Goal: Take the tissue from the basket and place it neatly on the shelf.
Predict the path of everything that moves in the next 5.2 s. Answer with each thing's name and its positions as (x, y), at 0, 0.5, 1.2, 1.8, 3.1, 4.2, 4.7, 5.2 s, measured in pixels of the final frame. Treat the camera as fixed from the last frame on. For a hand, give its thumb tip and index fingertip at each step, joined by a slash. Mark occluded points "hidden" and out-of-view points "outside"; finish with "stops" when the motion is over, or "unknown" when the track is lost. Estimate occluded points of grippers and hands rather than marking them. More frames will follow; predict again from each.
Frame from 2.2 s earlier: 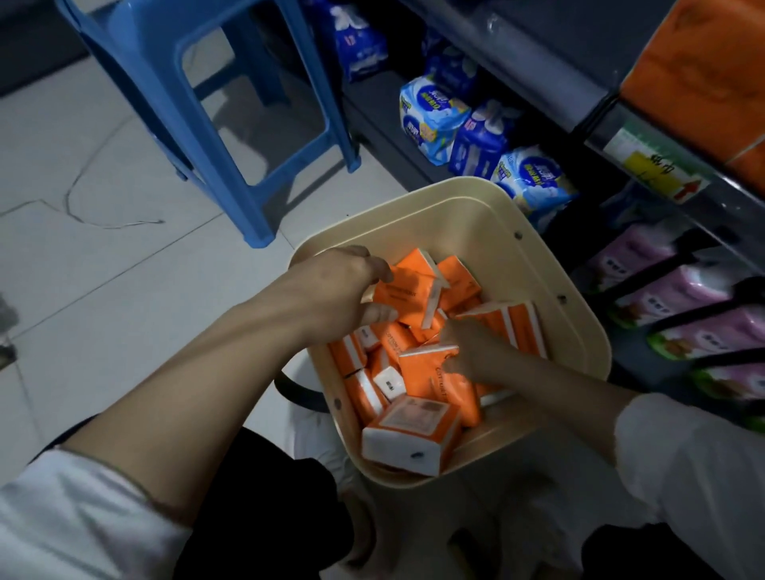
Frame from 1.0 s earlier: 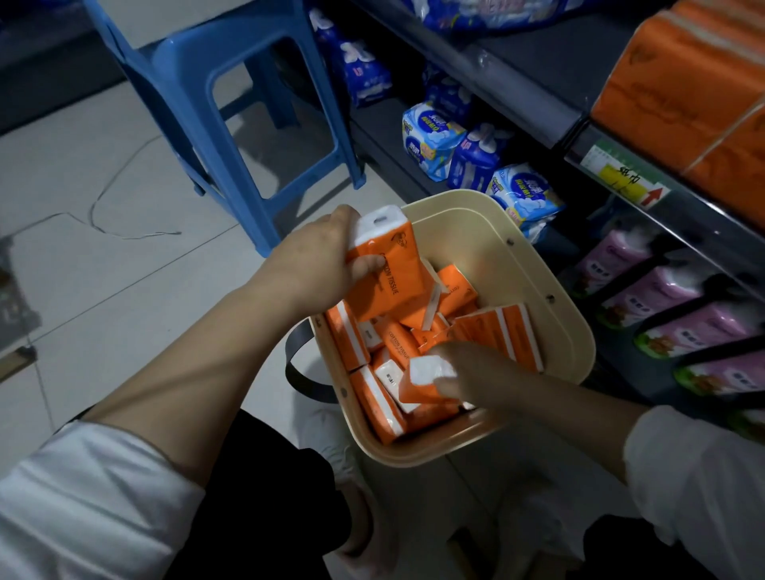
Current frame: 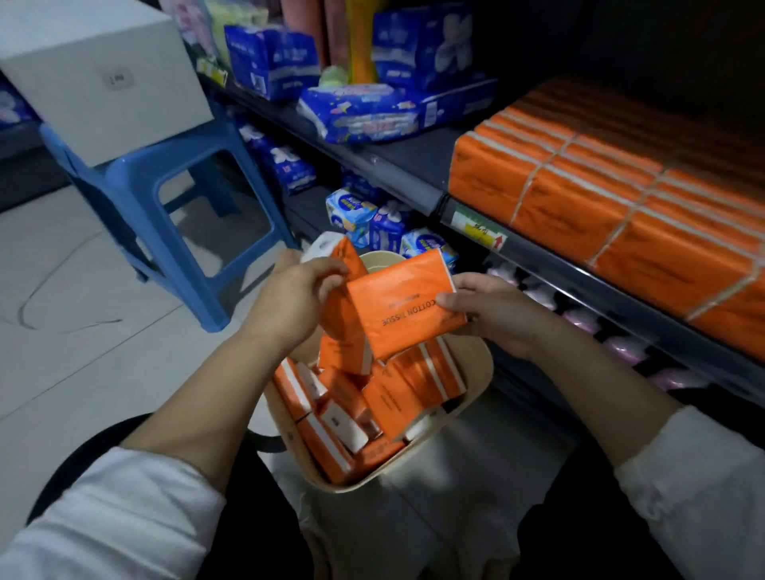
orange tissue pack: (338, 281) (543, 224) outside outside outside outside stops
orange tissue pack: (404, 304) (599, 273) outside outside outside stops
left hand: (338, 273)/(347, 268) (581, 253)/(541, 278) outside outside outside (619, 276)/(605, 249) (339, 306)/(340, 286) (338, 283)/(340, 268)
right hand: (433, 299)/(429, 292) (640, 259)/(608, 221) outside outside outside outside (472, 312)/(475, 273) (410, 337)/(416, 316)

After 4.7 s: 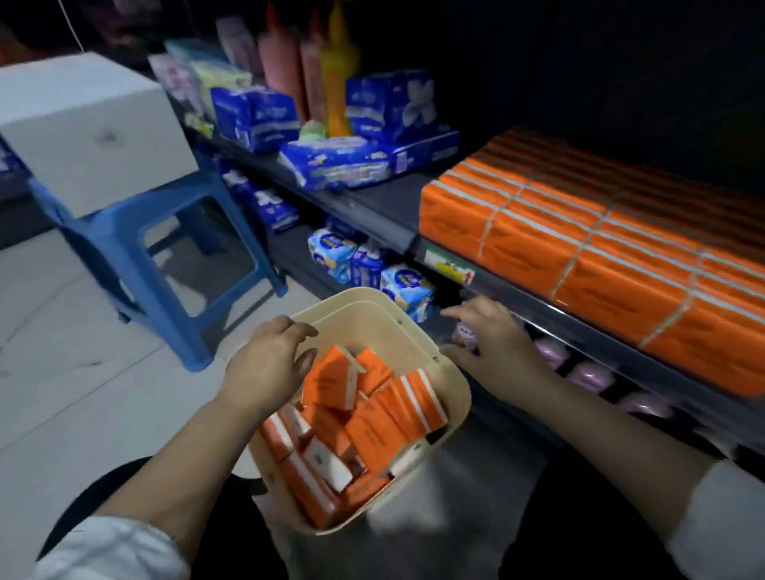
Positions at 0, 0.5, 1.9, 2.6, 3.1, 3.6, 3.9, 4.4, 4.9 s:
orange tissue pack: (375, 435) (375, 435) (330, 345) (335, 326) (389, 308) (392, 315) (434, 277) (681, 318) (679, 329)
orange tissue pack: (400, 410) (400, 410) (399, 401) (360, 372) (446, 349) (485, 348) (561, 302) outside outside
left hand: (315, 346)/(316, 326) (315, 323)/(317, 309) (324, 328)/(301, 308) (306, 321)/(333, 284) (391, 295)/(396, 269) (459, 343)/(409, 283) (520, 298)/(468, 240) outside outside/(762, 342)
right hand: (439, 347)/(441, 310) (388, 372)/(395, 351) (408, 383)/(409, 380) (376, 346)/(357, 320) (449, 309)/(440, 258) (523, 292)/(545, 243) (621, 301)/(608, 265) outside outside

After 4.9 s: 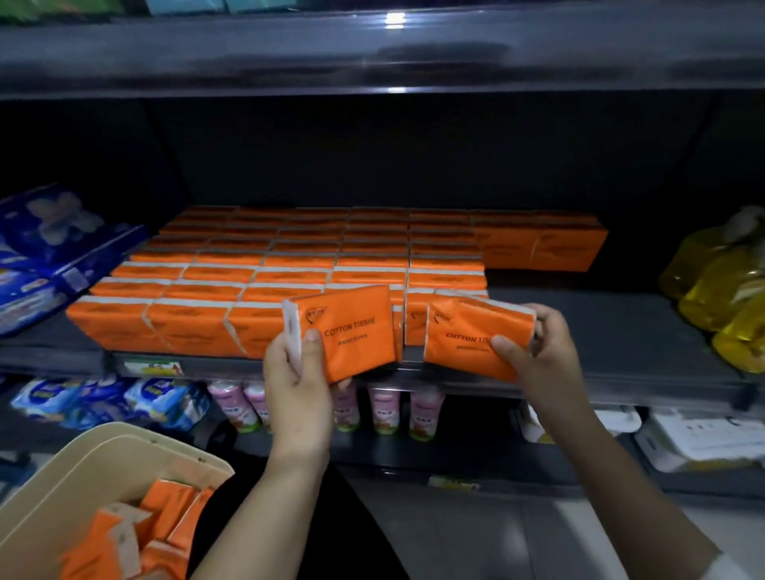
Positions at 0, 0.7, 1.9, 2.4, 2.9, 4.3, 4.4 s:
orange tissue pack: (343, 332) (333, 333) (526, 298) (538, 283) (513, 255) (464, 270) hidden
orange tissue pack: (478, 337) (445, 333) (460, 336) stops
left hand: (314, 321)/(317, 343) (300, 331)/(309, 326) (468, 318)/(448, 275) (463, 321)/(454, 279) (454, 324)/(435, 312) (198, 396)/(188, 382) (88, 445)/(86, 435)
right hand: (491, 335)/(516, 309) (459, 335)/(487, 299) (560, 301)/(567, 274) (562, 288)/(573, 273) (536, 254)/(547, 237) (312, 319)/(314, 283) (236, 350)/(242, 312)

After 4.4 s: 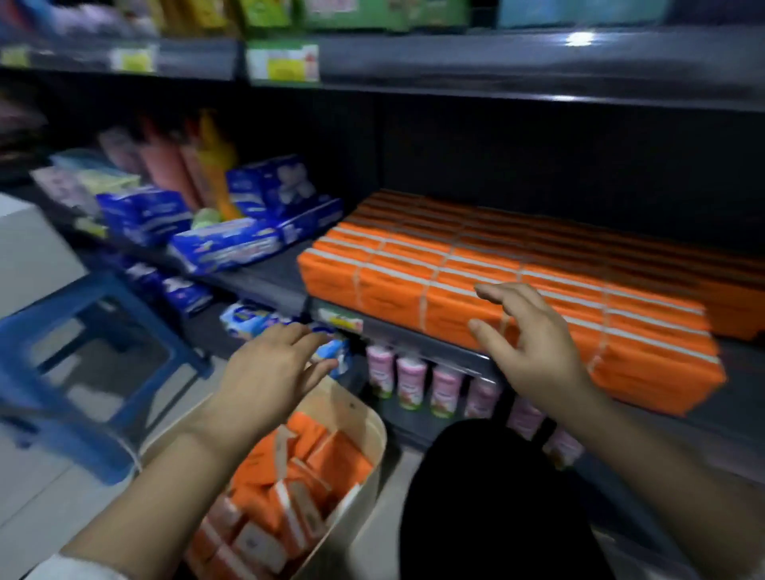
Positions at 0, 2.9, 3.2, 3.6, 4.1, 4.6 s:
orange tissue pack: (296, 514) (180, 401) (188, 380) (190, 366) (295, 334) (507, 298)
orange tissue pack: hidden hidden (250, 437) (271, 412) (370, 358) (704, 316)
left hand: (335, 365)/(322, 357) (177, 403)/(142, 386) (186, 386)/(151, 374) (188, 375)/(151, 360) (293, 357)/(246, 331) (505, 322)/(465, 292)

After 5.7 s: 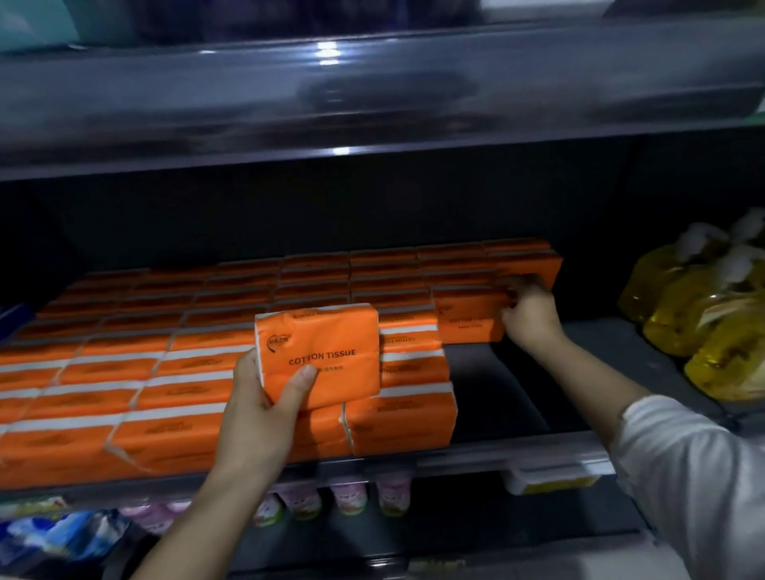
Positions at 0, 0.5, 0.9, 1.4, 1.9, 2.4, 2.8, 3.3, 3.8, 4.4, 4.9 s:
orange tissue pack: (319, 355) (323, 356) (378, 331) (527, 322) (479, 334) (477, 333) (483, 343) stops
orange tissue pack: (469, 315) (470, 314) (476, 331) (476, 331) (476, 331) (476, 331) (476, 331) hidden hidden hidden hidden
left hand: (308, 361)/(286, 342) (310, 359)/(291, 337) (362, 345)/(337, 319) (375, 439)/(366, 366) (360, 429)/(362, 370) (367, 427)/(366, 361) (300, 471)/(289, 402) outside outside outside outside
right hand: (506, 306)/(496, 282) (501, 306)/(498, 277) (440, 303)/(428, 262) (571, 316)/(575, 295) (507, 313)/(518, 297) (507, 315)/(522, 299) (524, 326)/(546, 301) (280, 435)/(280, 385) outside outside outside

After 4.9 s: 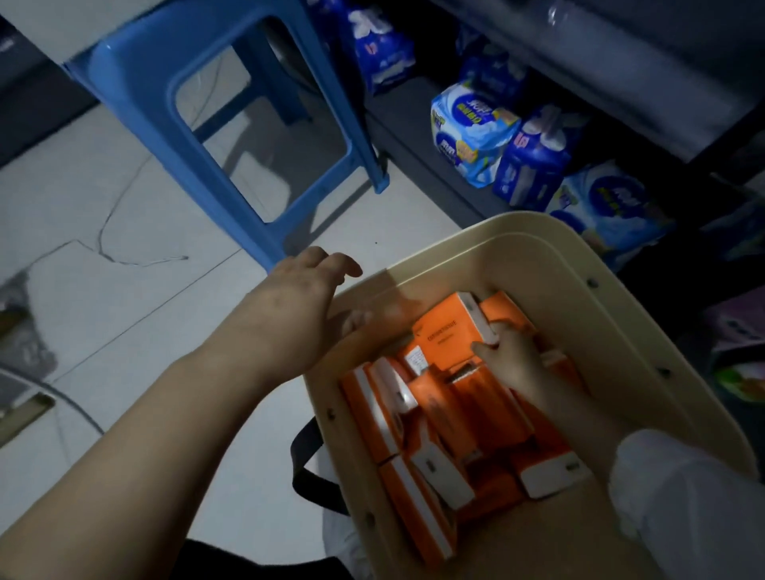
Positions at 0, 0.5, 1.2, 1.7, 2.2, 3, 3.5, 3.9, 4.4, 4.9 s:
orange tissue pack: (454, 331) (411, 307) (378, 268) (374, 233) (666, 337) hidden hidden hidden hidden hidden
orange tissue pack: (445, 413) (445, 413) (443, 405) (466, 344) outside hidden hidden hidden hidden hidden
left hand: (373, 306)/(365, 258) (401, 316)/(372, 240) (370, 280)/(339, 225) (357, 231)/(347, 157) outside/(720, 419) unknown
right hand: (472, 346)/(484, 339) (455, 321)/(445, 303) (439, 423)/(454, 401) (471, 352)/(468, 332) outside unknown

